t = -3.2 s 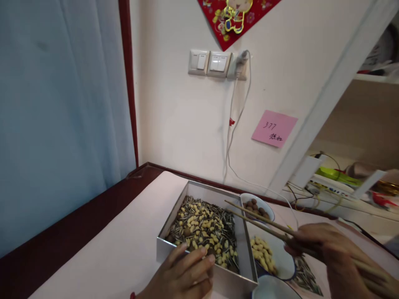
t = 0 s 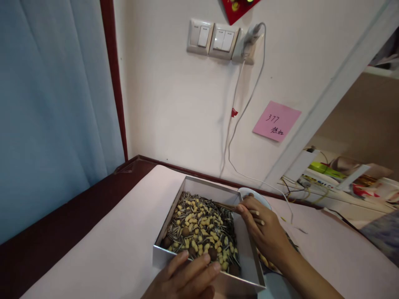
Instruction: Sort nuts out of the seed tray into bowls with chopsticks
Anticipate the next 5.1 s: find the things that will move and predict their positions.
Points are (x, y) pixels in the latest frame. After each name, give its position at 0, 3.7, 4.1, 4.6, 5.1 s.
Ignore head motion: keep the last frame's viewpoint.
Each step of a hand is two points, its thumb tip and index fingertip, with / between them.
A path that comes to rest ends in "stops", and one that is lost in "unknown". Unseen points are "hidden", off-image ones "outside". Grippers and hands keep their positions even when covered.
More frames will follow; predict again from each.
pair of wooden chopsticks: (237, 210) (338, 265) (249, 224) (254, 227) (230, 233)
left hand: (209, 293)/(214, 287) (207, 297)/(212, 290) outside stops
right hand: (239, 206)/(240, 217) (354, 274)/(330, 262) (250, 216)/(249, 222) (267, 216)/(257, 221) (238, 221)/(233, 225)

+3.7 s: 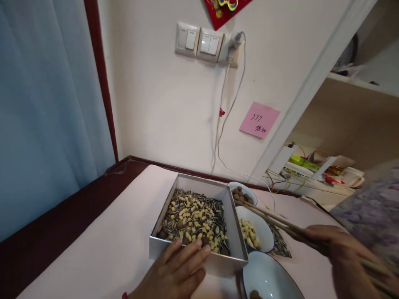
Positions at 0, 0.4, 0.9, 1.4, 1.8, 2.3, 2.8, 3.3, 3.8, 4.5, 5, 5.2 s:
pair of wooden chopsticks: (302, 236) (235, 211) (239, 214) (219, 221) (219, 215) (245, 216) (272, 218) (232, 213) (256, 217) (240, 211) (239, 208) (238, 207)
left hand: (200, 277)/(205, 271) (198, 288)/(202, 281) (197, 288)/(200, 282) (199, 290)/(203, 281) (200, 284)/(206, 277) (200, 276)/(210, 272) (199, 275)/(210, 272) (203, 274)/(209, 272) (203, 273)/(208, 272) (203, 273)/(210, 271) (202, 274)/(208, 272) (202, 277)/(209, 273)
right hand: (313, 241)/(297, 235) (235, 204)/(235, 210) (248, 202)/(242, 208) (225, 209)/(222, 214) (227, 204)/(224, 212) unknown

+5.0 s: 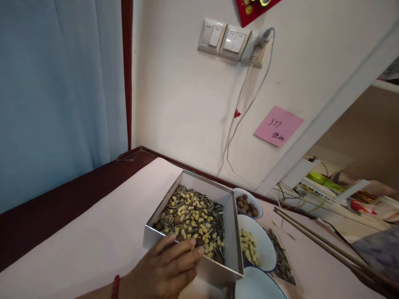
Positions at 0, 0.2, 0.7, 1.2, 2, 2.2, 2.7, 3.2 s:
pair of wooden chopsticks: (240, 215) (240, 213) (239, 209) (233, 205) (239, 212) (241, 214) (247, 221) (233, 211)

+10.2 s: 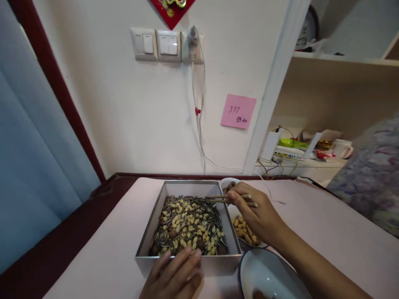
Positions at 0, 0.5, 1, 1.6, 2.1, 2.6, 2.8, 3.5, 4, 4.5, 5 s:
pair of wooden chopsticks: (228, 199) (211, 199) (221, 200) (326, 219) (261, 213) (223, 200) (227, 201) (336, 214) (278, 208) (215, 198) (228, 204)
right hand: (232, 193)/(233, 205) (209, 192)/(214, 202) (221, 193)/(226, 205) (352, 227)/(331, 223) (269, 209)/(260, 217) (221, 191)/(225, 203) (226, 192)/(228, 203) (359, 214)/(337, 211) (294, 205)/(278, 208) (213, 194)/(217, 203) (228, 199)/(231, 210)

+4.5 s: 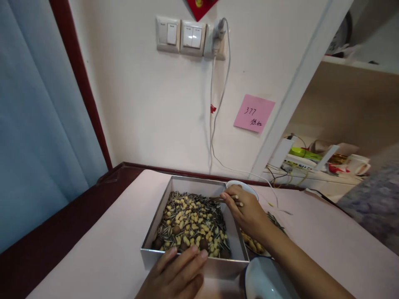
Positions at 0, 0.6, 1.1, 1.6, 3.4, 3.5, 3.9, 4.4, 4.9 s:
pair of wooden chopsticks: (224, 199) (240, 206) (388, 250) (311, 224) (344, 227) (329, 221) (227, 200) (214, 197) (234, 208)
right hand: (223, 194)/(227, 203) (241, 201)/(243, 213) outside/(375, 249) (323, 228)/(306, 228) (369, 227)/(343, 225) (355, 222)/(330, 220) (231, 194)/(230, 205) (213, 189)/(216, 200) (237, 204)/(239, 219)

